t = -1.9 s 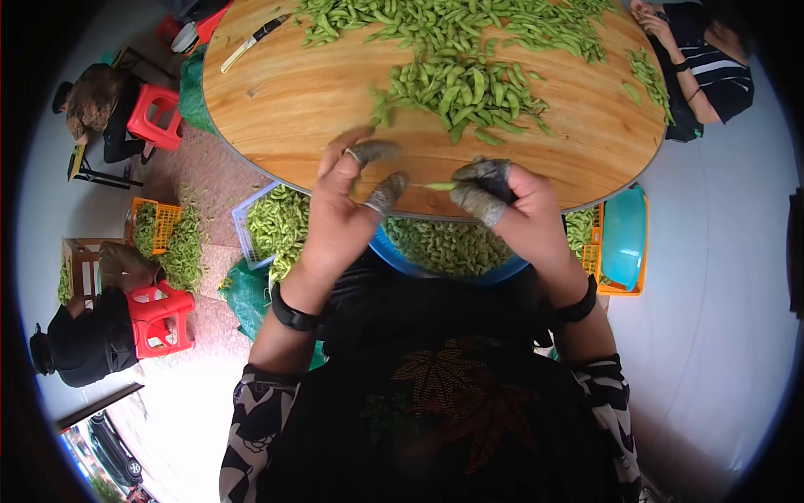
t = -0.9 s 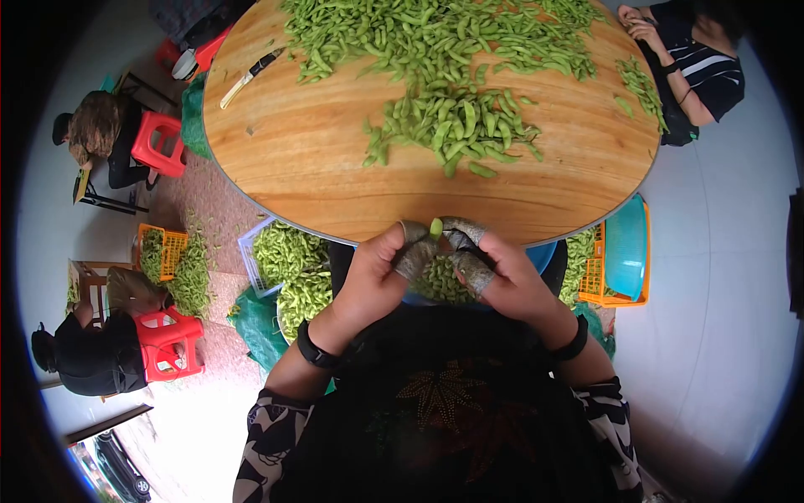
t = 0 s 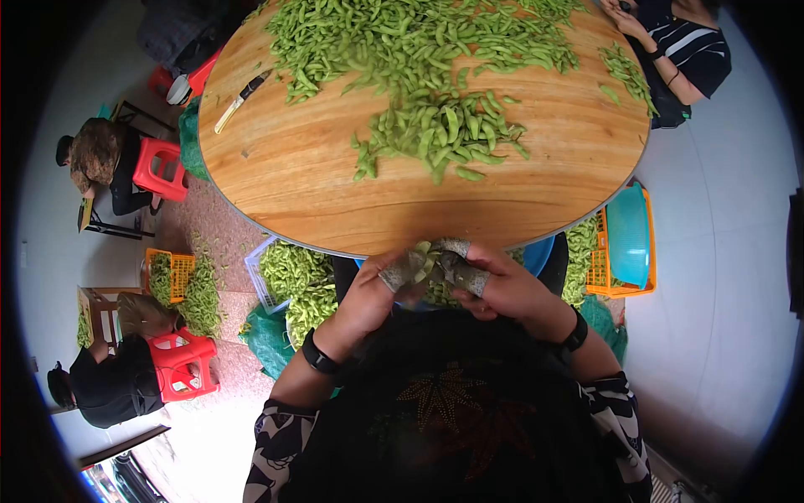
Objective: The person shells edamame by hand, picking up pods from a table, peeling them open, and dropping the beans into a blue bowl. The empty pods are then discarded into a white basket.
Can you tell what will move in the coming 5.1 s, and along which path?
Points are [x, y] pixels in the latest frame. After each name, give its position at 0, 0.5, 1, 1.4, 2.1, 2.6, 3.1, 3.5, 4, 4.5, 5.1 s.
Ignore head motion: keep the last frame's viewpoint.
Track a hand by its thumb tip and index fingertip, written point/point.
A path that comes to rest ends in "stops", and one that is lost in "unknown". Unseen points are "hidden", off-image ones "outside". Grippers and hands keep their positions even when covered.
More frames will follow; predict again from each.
green edamame pod: [423, 250] [421, 266] hidden hidden [266, 252] hidden hidden hidden hidden hidden hidden
green edamame pod: hidden hidden hidden hidden hidden hidden [445, 248] [448, 245] [442, 238] [445, 233] [453, 284]
left hand: [422, 265]/[428, 261] [403, 291]/[418, 280] [408, 312]/[422, 312] [405, 289]/[419, 271] [257, 269]/[255, 251] [434, 309]/[446, 288] [432, 272]/[445, 262] [431, 266]/[440, 247] [440, 261]/[439, 249] [436, 257]/[439, 260] [445, 273]/[459, 284]
right hand: [453, 274]/[432, 265] [453, 282]/[456, 263] [439, 290]/[440, 267] [439, 283]/[435, 255] [475, 293]/[478, 276] [479, 313]/[478, 290] [475, 274]/[466, 247] [471, 275]/[454, 234] [462, 247]/[443, 239] [468, 248]/[465, 217] [455, 263]/[450, 262]

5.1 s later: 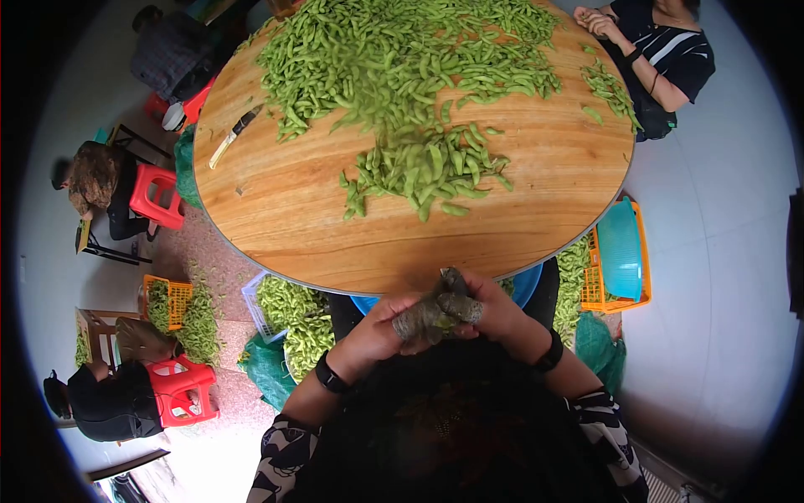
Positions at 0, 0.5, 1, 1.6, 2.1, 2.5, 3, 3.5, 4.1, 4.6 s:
green edamame pod: [440, 319] [432, 295] hidden hidden hidden hidden hidden hidden hidden hidden
green edamame pod: [455, 209] [455, 209] [451, 230] [445, 257] [432, 274] [429, 292] [427, 286] [434, 291] [437, 298] [440, 303]
left hand: [431, 309]/[445, 319] [413, 294]/[428, 309] [294, 299]/[283, 281] [434, 284]/[443, 271] [430, 291]/[434, 279] [419, 306]/[424, 305] [426, 299]/[420, 288] [431, 309]/[430, 291] [427, 318]/[423, 305] [436, 324]/[432, 320]
right hand: [441, 299]/[437, 298] [448, 301]/[444, 286] [451, 221]/[455, 208] [444, 257]/[453, 264] [459, 298]/[438, 262] [452, 297]/[425, 286] [449, 304]/[430, 291] [455, 294]/[447, 272] [447, 301]/[447, 311] [448, 310]/[432, 304]

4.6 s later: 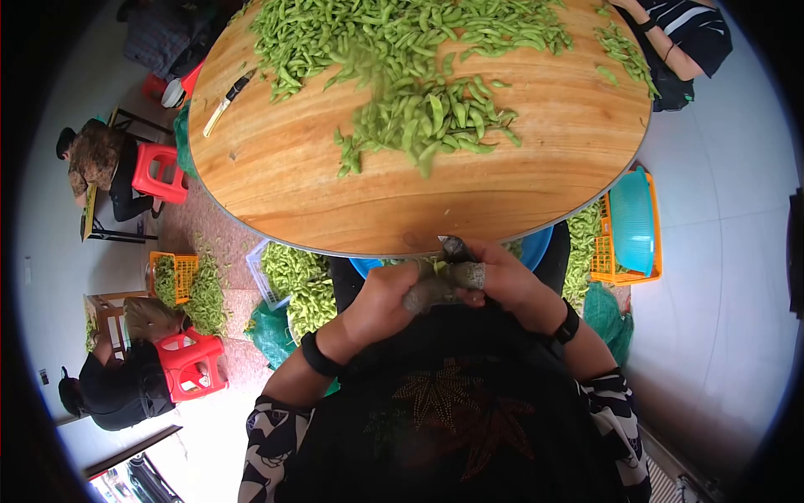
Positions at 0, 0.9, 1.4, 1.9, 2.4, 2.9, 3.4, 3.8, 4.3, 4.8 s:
green edamame pod: [440, 265] [419, 259] [419, 256] hidden hidden hidden hidden hidden hidden hidden
left hand: [435, 289]/[430, 285] [412, 279]/[412, 262] [420, 281]/[426, 258] [254, 265]/[238, 248] [418, 242]/[423, 231] [416, 240]/[418, 229] [415, 253]/[424, 254] [415, 248]/[413, 243] [409, 279]/[413, 271] [431, 289]/[431, 289]
right hand: [447, 273]/[431, 266] [455, 281]/[466, 267] [441, 288]/[439, 285] [452, 164]/[444, 143] [445, 224]/[433, 203] [452, 247]/[439, 233] [455, 257]/[422, 240] [450, 256]/[428, 233] [445, 269]/[448, 245] [436, 275]/[429, 266]

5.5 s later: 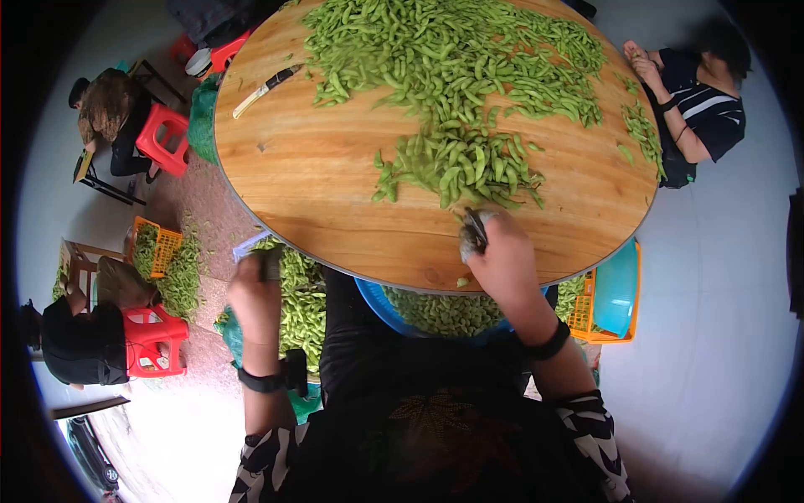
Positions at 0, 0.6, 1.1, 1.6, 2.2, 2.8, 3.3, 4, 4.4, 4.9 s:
green edamame pod: [466, 224] [455, 264] [457, 277] [454, 288] [461, 288] [454, 327] hidden hidden hidden hidden
left hand: [277, 251]/[270, 255] [447, 286]/[461, 283] [452, 296]/[452, 286] [448, 303]/[441, 290] [446, 313]/[451, 307] [441, 305]/[447, 282] [436, 308]/[444, 280] [261, 252]/[250, 235] [447, 272]/[458, 258] [457, 269]/[458, 263]
right hand: [470, 238]/[481, 221] [480, 299]/[470, 262] [469, 299]/[456, 266] [472, 305]/[455, 288] [476, 302]/[472, 285] [456, 318]/[459, 294] [468, 305]/[469, 279] [519, 217]/[525, 201] [515, 237]/[522, 219] [480, 270]/[482, 255]

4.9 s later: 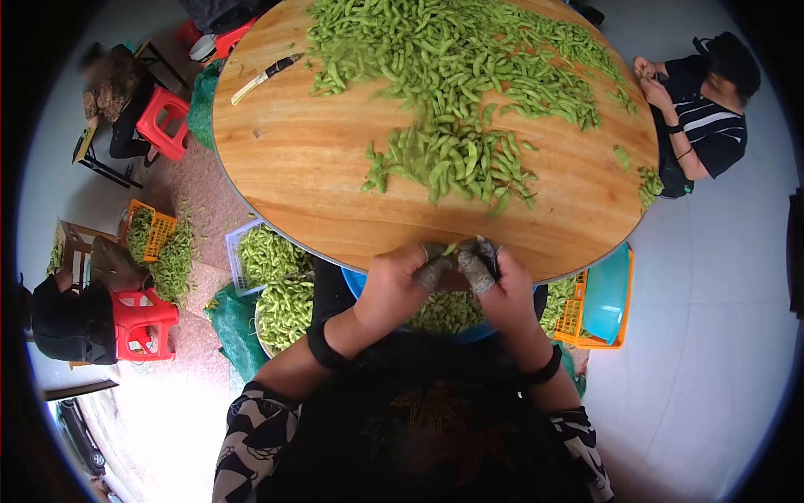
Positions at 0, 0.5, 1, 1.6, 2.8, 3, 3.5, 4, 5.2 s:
green edamame pod: [450, 249] [441, 258] [440, 286] [438, 273] hidden hidden [359, 268] hidden hidden
green edamame pod: [501, 204] [501, 204] [501, 204] [501, 204] [501, 204] [501, 204] [501, 204] hidden [438, 288]
left hand: [441, 263]/[442, 257] [430, 277]/[435, 267] [421, 301]/[425, 295] [411, 290]/[411, 283] [414, 312]/[424, 312] [412, 320]/[423, 311] [346, 295]/[360, 267] [353, 241]/[348, 209] [421, 298]/[430, 287]
right hand: [464, 265]/[468, 250] [457, 286]/[445, 269] [455, 301]/[431, 277] [451, 290]/[434, 273] [443, 304]/[449, 281] [443, 306]/[452, 280] [440, 315]/[445, 299] [498, 211]/[516, 205] [459, 299]/[438, 277]

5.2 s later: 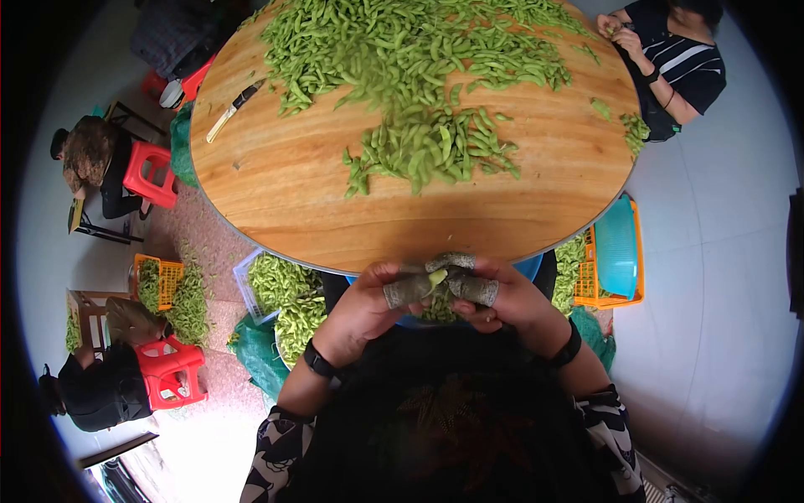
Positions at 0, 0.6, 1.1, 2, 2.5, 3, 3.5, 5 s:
green edamame pod: [437, 277] [443, 253] [437, 265] [416, 250] [429, 251] [378, 240] hidden hidden
left hand: [419, 290]/[427, 277] [432, 270]/[432, 256] [432, 287]/[438, 284] [405, 272]/[417, 251] [417, 273]/[418, 244] [359, 245]/[363, 233] [230, 270]/[224, 257] [434, 272]/[442, 262]
right hand: [457, 283]/[432, 266] [461, 279]/[444, 251] [458, 276]/[448, 256] [451, 273]/[457, 255] [446, 270]/[446, 250] [448, 258]/[454, 244] [457, 226]/[467, 213] [465, 280]/[447, 242]

